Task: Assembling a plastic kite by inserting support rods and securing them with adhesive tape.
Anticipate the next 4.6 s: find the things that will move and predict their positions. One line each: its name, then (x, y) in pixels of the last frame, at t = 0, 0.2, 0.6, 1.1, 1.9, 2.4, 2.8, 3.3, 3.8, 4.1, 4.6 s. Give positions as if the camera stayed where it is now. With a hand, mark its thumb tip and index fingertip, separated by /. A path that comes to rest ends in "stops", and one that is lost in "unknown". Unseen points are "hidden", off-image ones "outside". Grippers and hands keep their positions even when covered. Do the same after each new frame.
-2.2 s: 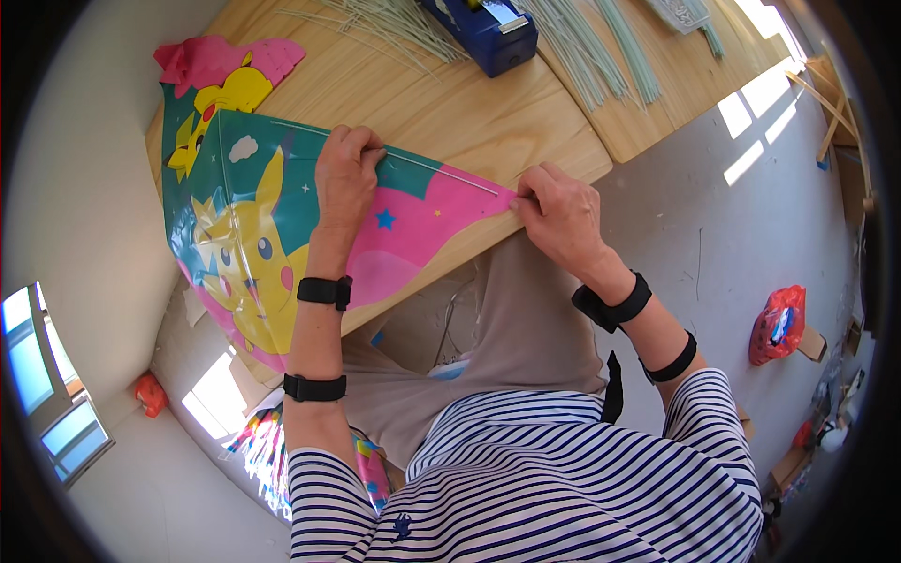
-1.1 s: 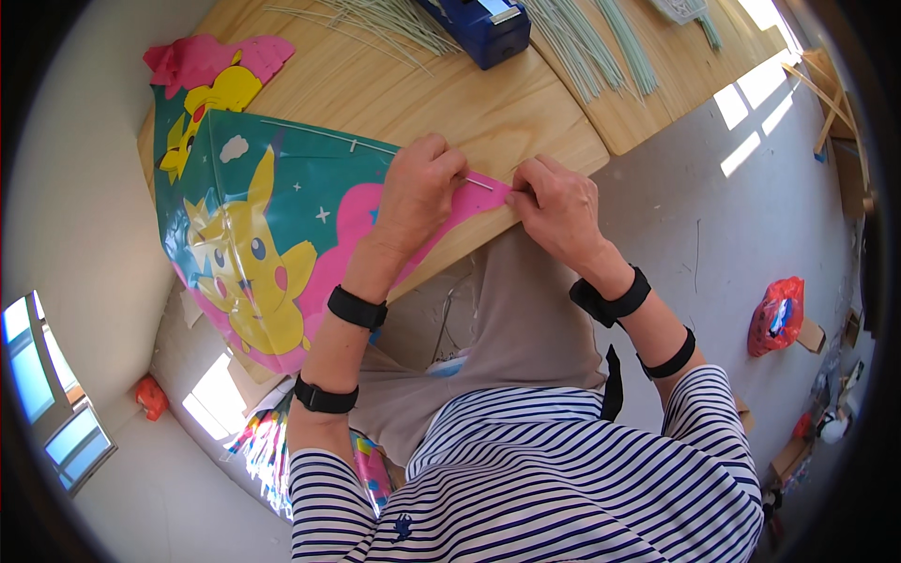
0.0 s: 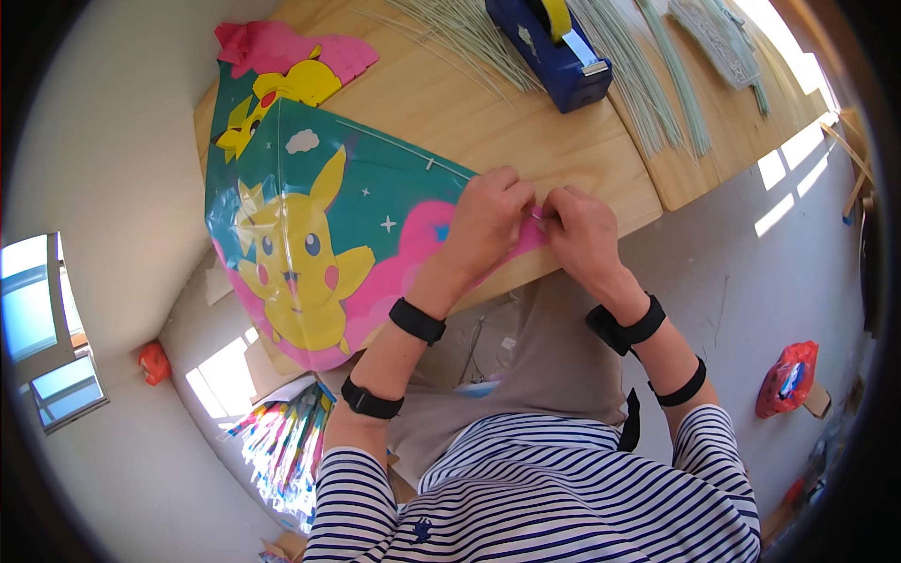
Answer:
left hand: (516, 204)/(521, 199) (458, 176)/(457, 167) (426, 170)/(425, 163) (428, 170)/(424, 160) (416, 175)/(412, 160) (419, 173)/(416, 160) (418, 167)/(415, 156) (418, 169)/(415, 156) (419, 168)/(418, 154) (418, 167)/(415, 154) (421, 175)/(415, 160)
right hand: (546, 218)/(552, 215) (546, 221)/(554, 216) (546, 223)/(553, 219) (545, 222)/(553, 219) (543, 222)/(552, 218) (543, 222)/(552, 218) (543, 223)/(552, 219) (544, 223)/(552, 219) (548, 222)/(554, 218) (573, 218)/(578, 211) (584, 201)/(588, 198)

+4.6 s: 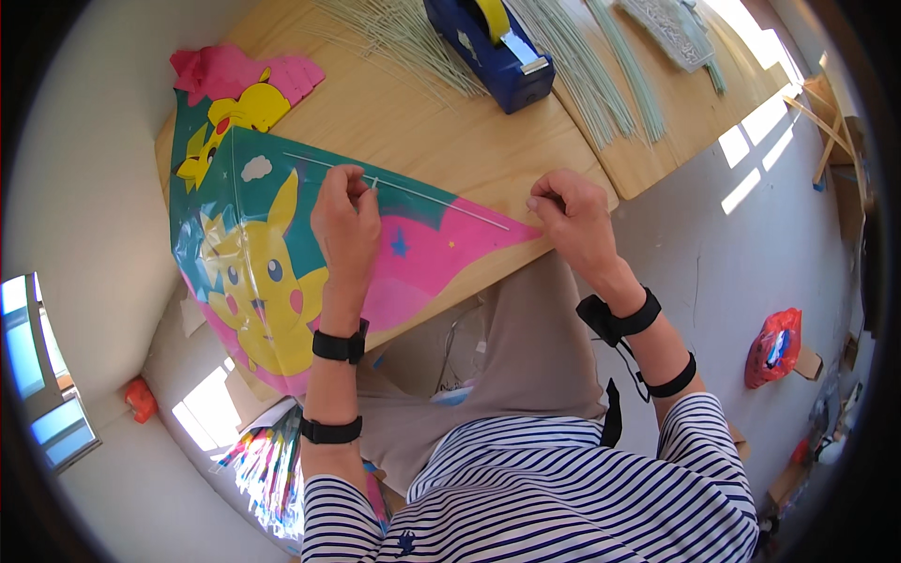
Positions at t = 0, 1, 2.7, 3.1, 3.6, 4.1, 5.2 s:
plain thin white rod: hidden (350, 98) (525, 265) (621, 275) (626, 283) (519, 194) (386, 88)
strip of clear adhesive tape: hidden hidden (605, 162) (647, 276) (633, 283) (617, 239) (608, 234)
left hand: (371, 192)/(364, 177) (373, 217)/(369, 198) (508, 246)/(508, 248) (600, 259)/(602, 259) (605, 261)/(606, 266) (506, 183)/(508, 187) (512, 87)/(512, 90)
right hand: (536, 201)/(540, 198) (448, 174)/(456, 180) (656, 243)/(650, 248) (681, 379)/(677, 383) (662, 387)/(666, 385) (662, 374)/(666, 369) (647, 349)/(650, 344)

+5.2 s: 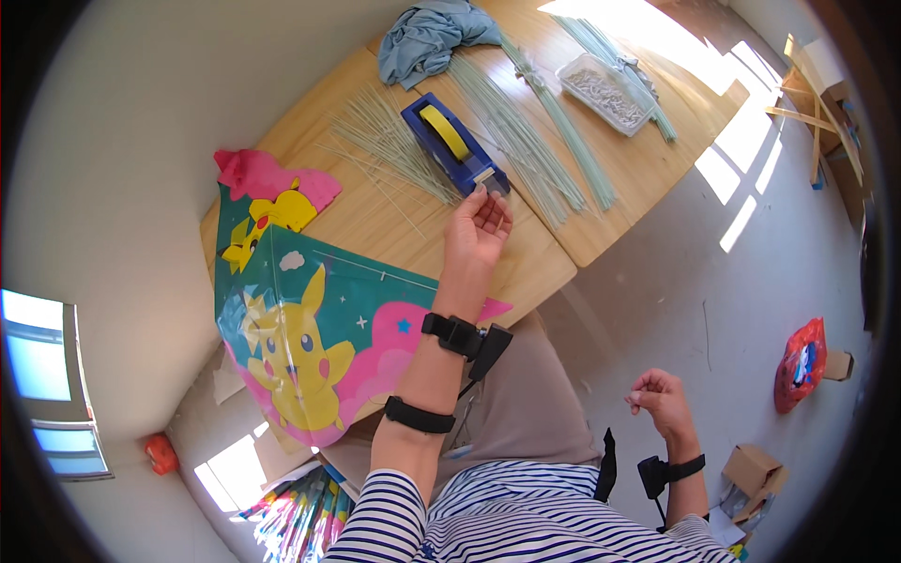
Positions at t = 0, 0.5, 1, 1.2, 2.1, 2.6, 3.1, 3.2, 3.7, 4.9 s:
strip of clear adhesive tape: (574, 298) (580, 310) (558, 327) (494, 350) (384, 390) (352, 345) (363, 282) (370, 278) (374, 276) (379, 275)
left hand: (481, 191)/(482, 192) (495, 196)/(482, 195) (437, 251)/(429, 245) (333, 306)/(328, 302) (248, 370)/(246, 366) (223, 322)/(219, 318) (248, 259)/(243, 252) (257, 253)/(252, 247) (263, 246)/(258, 239) (271, 245)/(267, 237)
right hand: (634, 395)/(637, 390) (635, 392)/(635, 388) (631, 385)/(632, 384) (611, 382)/(611, 380) (562, 383)/(562, 382) (524, 352)/(527, 346) (497, 306)/(500, 302) (501, 303)/(503, 299) stops

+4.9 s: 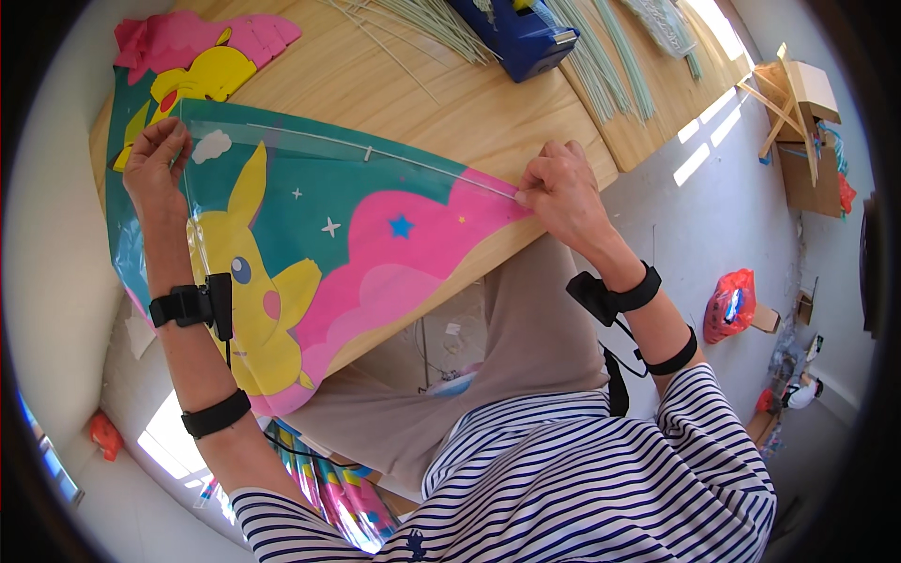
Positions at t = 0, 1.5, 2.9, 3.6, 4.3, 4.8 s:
left hand: (177, 129)/(172, 118) (225, 120)/(221, 114) (223, 115)/(222, 112) (223, 114)/(222, 113) (220, 118)/(216, 116) (221, 121)/(218, 119)

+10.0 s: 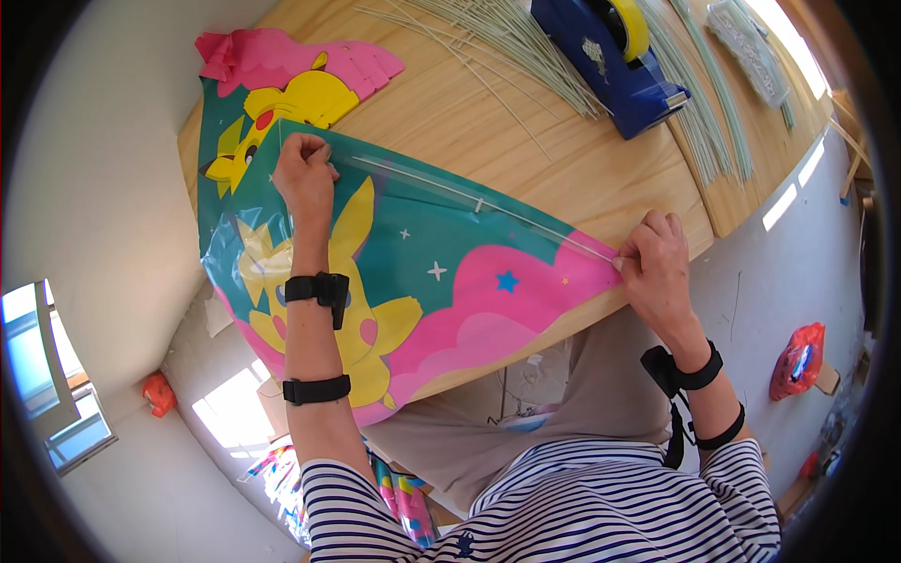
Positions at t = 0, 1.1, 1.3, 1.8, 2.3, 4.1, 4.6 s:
right hand: (630, 256)/(634, 257) (626, 261)/(627, 257) (632, 257)/(631, 252) (532, 212)/(533, 208) (519, 210)/(522, 206) stops

